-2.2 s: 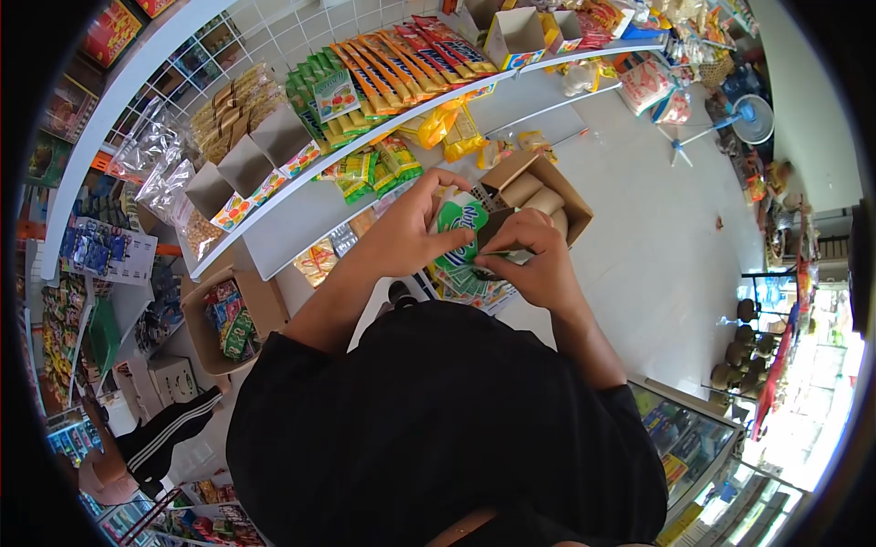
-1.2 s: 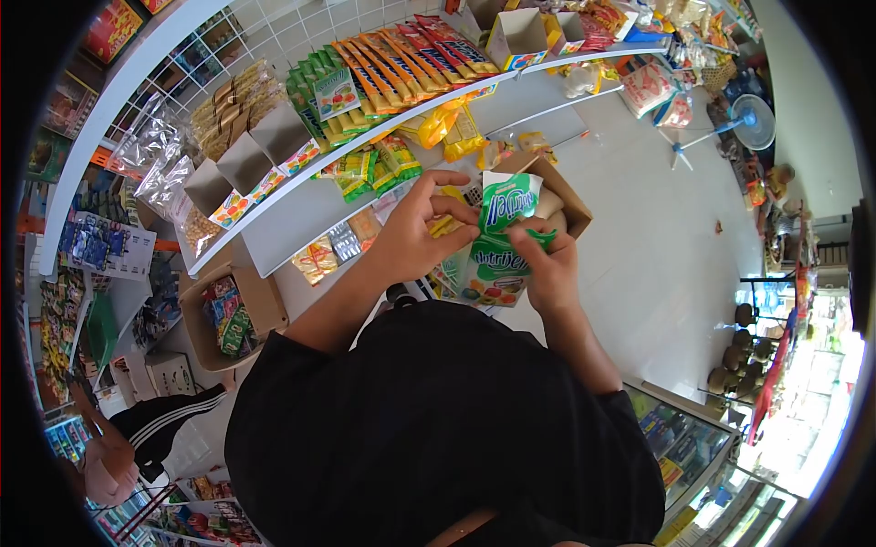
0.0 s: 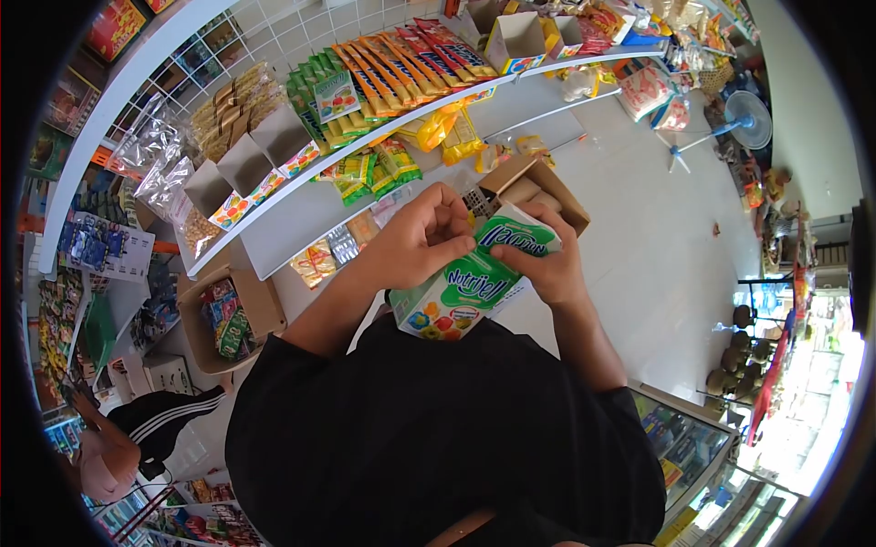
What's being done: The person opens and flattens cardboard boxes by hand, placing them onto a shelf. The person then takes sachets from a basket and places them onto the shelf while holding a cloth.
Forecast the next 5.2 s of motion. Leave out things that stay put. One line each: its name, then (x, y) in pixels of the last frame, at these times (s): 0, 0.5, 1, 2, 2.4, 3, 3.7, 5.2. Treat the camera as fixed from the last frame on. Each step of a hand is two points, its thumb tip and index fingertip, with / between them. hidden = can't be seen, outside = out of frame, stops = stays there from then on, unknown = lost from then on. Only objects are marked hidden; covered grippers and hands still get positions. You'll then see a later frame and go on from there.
green Nutrijell display box: (456, 287) (458, 291) (461, 291) (416, 231) (404, 216) (407, 204) (468, 241) (387, 118)
green cardboard box lid: (520, 234) (524, 247) (528, 244) (505, 265) (480, 268) hidden hidden hidden
left hand: (472, 245)/(463, 220) (477, 254)/(470, 229) (483, 252)/(478, 243) (402, 217)/(393, 213) (380, 213)/(381, 208) (368, 148)/(390, 147) (433, 198)/(436, 190) (399, 146)/(365, 106)
right hand: (496, 250)/(503, 212) (501, 253)/(513, 238) (508, 254)/(516, 238) (505, 265)/(508, 268) (481, 260)/(481, 269) (453, 226)/(440, 185) (494, 267)/(505, 225) (451, 188)/(470, 156)

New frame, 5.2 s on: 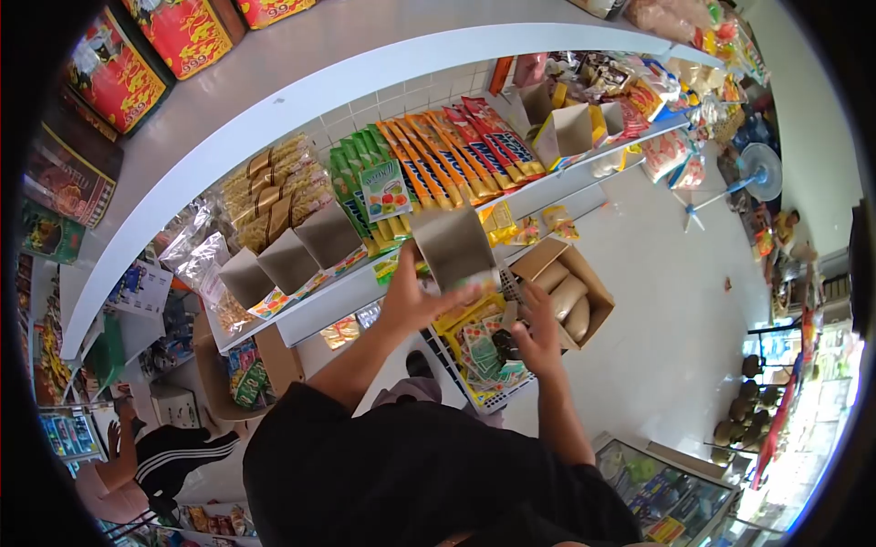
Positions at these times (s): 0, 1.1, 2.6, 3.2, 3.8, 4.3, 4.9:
green Nutrijell display box: (454, 250) (517, 78) hidden hidden hidden hidden hidden
green cardboard box lid: hidden (524, 303) (515, 323) (554, 276) stops
black checked cloth: (506, 345) (506, 345) (506, 345) (506, 345) (516, 330) (511, 336) (510, 337)
green fruit-print sachet: (385, 190) (385, 190) (462, 410) (471, 359) (445, 356) (450, 343) (440, 336)
left hand: (469, 287)/(430, 229) (507, 80)/(490, 78) (468, 425)/(459, 396) (480, 380)/(466, 349) (451, 377)/(442, 347) (451, 363)/(445, 332) (436, 349)/(436, 319)
right hand: (512, 324)/(529, 286) (530, 379)/(548, 363) (526, 332)/(528, 336) (544, 322)/(539, 327) (516, 332)/(527, 325) (509, 351)/(519, 344) (499, 350)/(514, 333)

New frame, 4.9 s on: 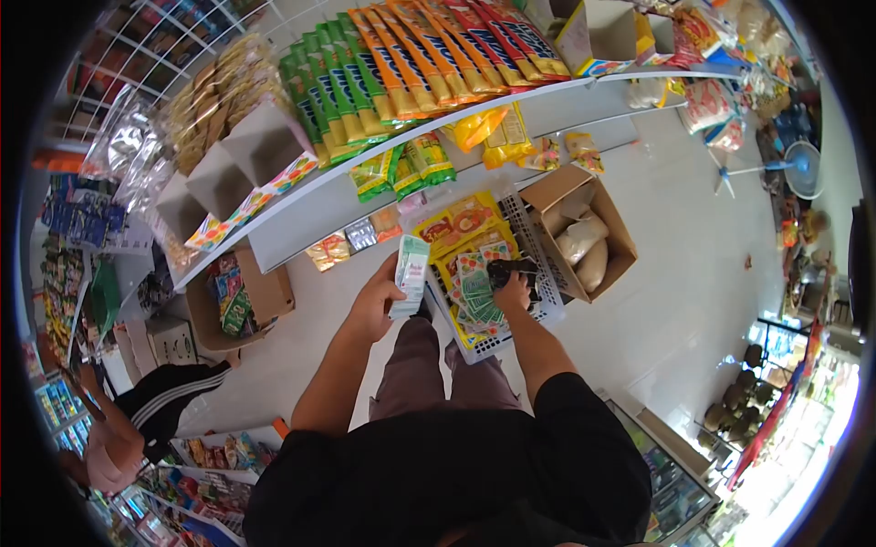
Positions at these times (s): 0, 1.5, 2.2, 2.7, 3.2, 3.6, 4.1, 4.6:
black checked cloth: (511, 276) (613, 438) outside outside (615, 492) (599, 377) (551, 358) (565, 288)
green fruit-print sachet: (409, 275) (557, 289) (516, 274) (487, 263) (540, 353) (503, 328) (498, 184) outside
left hand: (400, 292)/(409, 252) (548, 343)/(536, 266) (542, 440)/(610, 380) (447, 309)/(518, 279) (542, 421)/(562, 413) (512, 376)/(508, 347) (483, 157)/(482, 163) outside
right hand: (496, 291)/(516, 271) (635, 355)/(589, 306) (575, 490)/(626, 476) (564, 487)/(553, 458) (571, 428)/(607, 402) (589, 346)/(581, 337) (540, 344)/(529, 327) (545, 299)/(543, 280)

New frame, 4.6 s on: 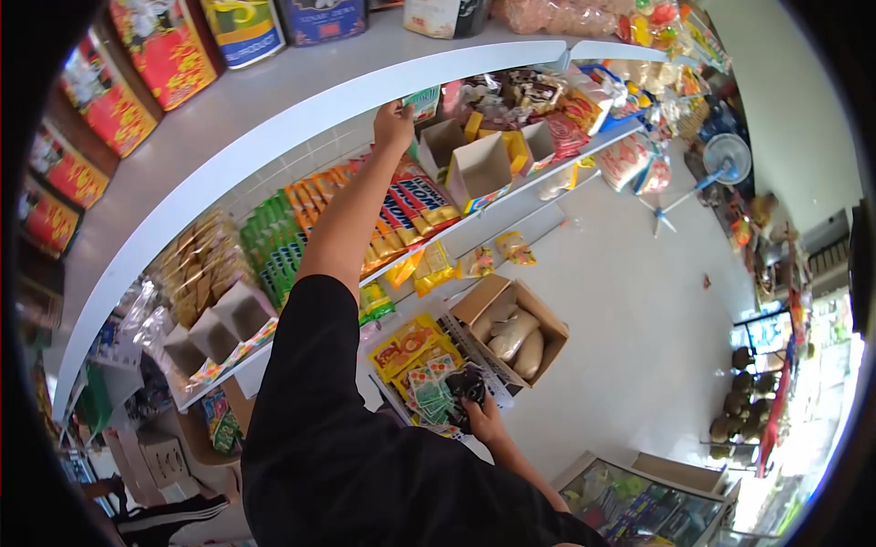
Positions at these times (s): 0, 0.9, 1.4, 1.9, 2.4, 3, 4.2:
black checked cloth: (465, 391) (465, 398) (505, 386) (470, 426) (487, 443) (470, 444) (357, 475)
green fruit-print sachet: (422, 101) (423, 117) (422, 121) (422, 125) (422, 129) (422, 129) hidden
left hand: (413, 103)/(406, 107) (412, 120)/(406, 113) (435, 327)/(429, 322) (427, 391)/(410, 388) (422, 393)/(413, 398) (459, 451)/(456, 436) (339, 451)/(369, 430)
right hand: (463, 400)/(461, 385) (463, 402)/(463, 387) (508, 388)/(509, 372) (472, 432)/(479, 414) (489, 448)/(492, 431) (463, 459)/(471, 432) (360, 483)/(348, 468)

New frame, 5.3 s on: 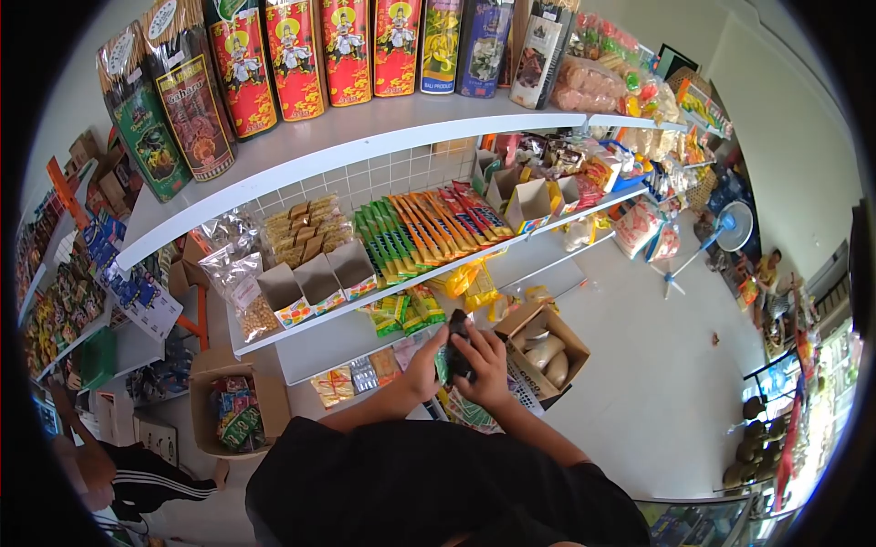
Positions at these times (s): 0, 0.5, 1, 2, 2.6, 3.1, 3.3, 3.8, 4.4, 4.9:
black checked cloth: (458, 349) (452, 351) (511, 354) (486, 348) (481, 347) (478, 360) (497, 357) (529, 388) (516, 351) (509, 332)
green fruit-print sachet: (442, 362) (447, 357) (451, 352) (447, 325) (441, 329) (443, 326) (474, 337) (480, 327) (481, 155) hidden
left hand: (442, 329)/(464, 323) (437, 329)/(460, 324) (443, 362)/(449, 346) (423, 317)/(459, 317) (418, 320)/(454, 316) (416, 319)/(455, 310) (447, 327)/(483, 319) (480, 322)/(474, 306) (473, 158)/(468, 154) (495, 159)/(487, 148)
right hand: (457, 375)/(454, 338) (450, 379)/(449, 342) (524, 343)/(512, 330) (483, 372)/(478, 340) (476, 366)/(476, 332) (480, 383)/(476, 352) (491, 383)/(494, 352) (529, 394)/(524, 371) (515, 353)/(515, 335) (508, 335)/(507, 319)

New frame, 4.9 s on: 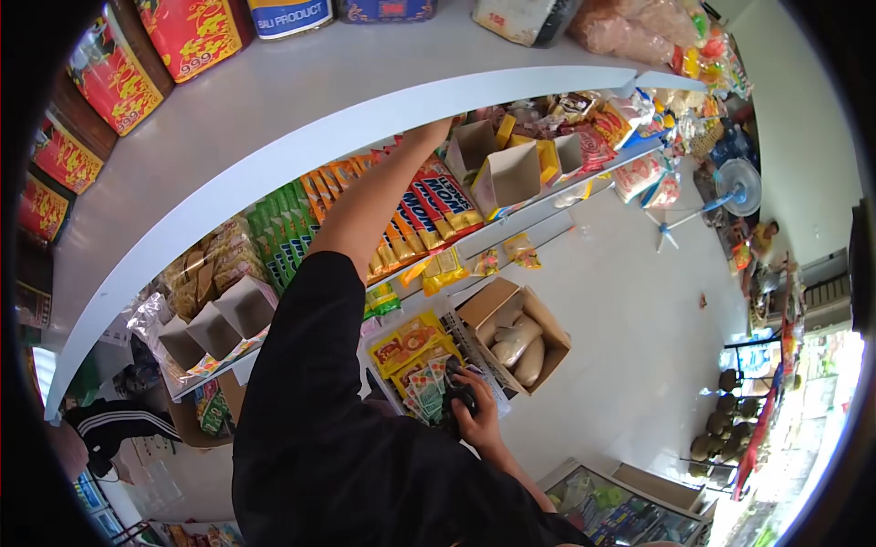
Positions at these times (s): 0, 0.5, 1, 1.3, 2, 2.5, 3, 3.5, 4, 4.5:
black checked cloth: (458, 399) (458, 394) (455, 393) (456, 395) (488, 363) (360, 416) (386, 428) (366, 395) (346, 399) (382, 460)
green fruit-print sachet: hidden hidden hidden hidden hidden (446, 383) (449, 376) (444, 372) (350, 430) (401, 463)
left hand: (456, 112)/(444, 92) (446, 108)/(432, 98) (461, 93)/(449, 84) (469, 91)/(459, 81) (478, 363)/(472, 312) (351, 411)/(356, 399) (389, 425)/(385, 411) (358, 385)/(373, 374) (319, 405)/(367, 395) (368, 467)/(399, 436)
right hand: (456, 403)/(458, 378) (456, 399)/(458, 375) (452, 396)/(454, 375) (453, 393)/(455, 372) (485, 385)/(500, 336) (442, 400)/(446, 397) (458, 383)/(469, 376) (449, 395)/(455, 396) (336, 444)/(345, 412) (389, 489)/(401, 453)

